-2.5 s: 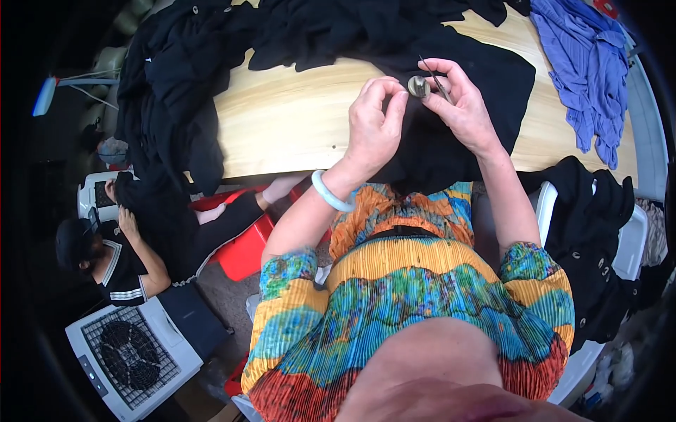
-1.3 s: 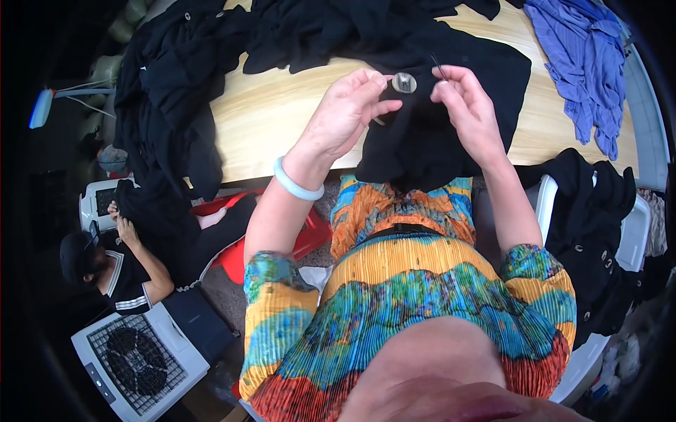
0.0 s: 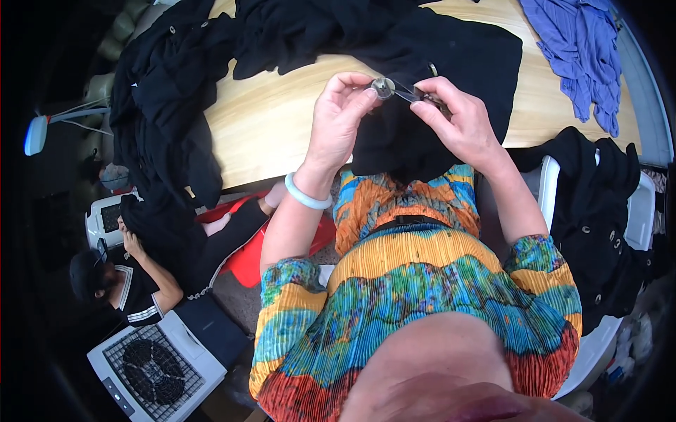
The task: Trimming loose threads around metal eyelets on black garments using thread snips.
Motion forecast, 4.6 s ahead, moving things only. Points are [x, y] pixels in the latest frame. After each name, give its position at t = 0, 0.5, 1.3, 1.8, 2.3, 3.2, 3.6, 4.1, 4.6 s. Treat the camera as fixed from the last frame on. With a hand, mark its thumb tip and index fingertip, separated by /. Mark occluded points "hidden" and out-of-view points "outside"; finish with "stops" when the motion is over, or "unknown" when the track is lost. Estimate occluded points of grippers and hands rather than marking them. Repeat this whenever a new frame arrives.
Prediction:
metal thread snips: [421, 98] [414, 98] [412, 99] [420, 80] [424, 81] [403, 91] [415, 82] [482, 26] [465, 50]
black garment with round buttons: [423, 118] [426, 124] [426, 126] [426, 119] [430, 120] [427, 130] [427, 115] [442, 103] [437, 103]
left hand: [373, 90]/[367, 78] [378, 94]/[376, 83] [375, 92]/[375, 84] [366, 85]/[370, 78] [383, 112]/[375, 79] [386, 110]/[381, 73] [370, 76]/[369, 57] [398, 113]/[405, 92] [364, 91]/[378, 78]
right hand: [419, 103]/[421, 93] [417, 107]/[422, 95] [412, 106]/[416, 95] [420, 88]/[420, 78] [414, 93]/[402, 59] [400, 103]/[389, 83] [406, 95]/[401, 72] [465, 44]/[461, 21] [443, 58]/[437, 30]

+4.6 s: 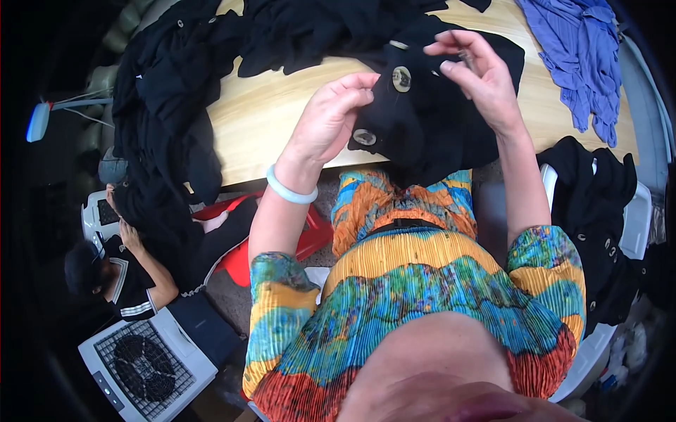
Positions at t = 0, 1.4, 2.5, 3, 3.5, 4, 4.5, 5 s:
metal thread snips: [468, 58] [401, 75] [418, 88] [424, 82] [424, 64] [421, 77] [426, 71] [432, 70]
black garment with round buttons: [439, 109] [431, 110] [439, 103] [440, 105] [440, 114] [436, 119] stops
left hand: [369, 94]/[383, 81] [374, 92]/[372, 89] [388, 70]/[388, 71] [388, 79]/[390, 78] [374, 74]/[375, 66] [387, 90]/[384, 81] [373, 74]/[378, 80] [351, 82]/[350, 66]
right hand: [447, 64]/[442, 38] [391, 91]/[387, 71] [424, 87]/[410, 99] [427, 84]/[412, 93] [417, 86]/[407, 56] [412, 86]/[404, 60] [414, 85]/[409, 57] [424, 91]/[413, 65]

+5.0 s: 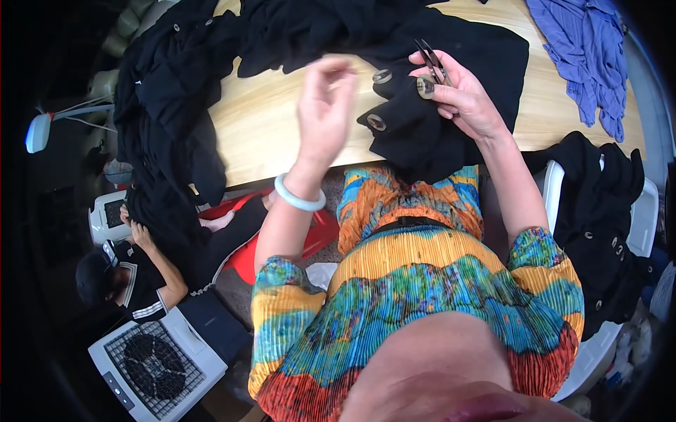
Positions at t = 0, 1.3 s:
metal thread snips: [434, 64] [425, 80]
left hand: [351, 79]/[349, 63] [383, 98]/[387, 95]
right hand: [426, 86]/[414, 60] [411, 91]/[406, 66]

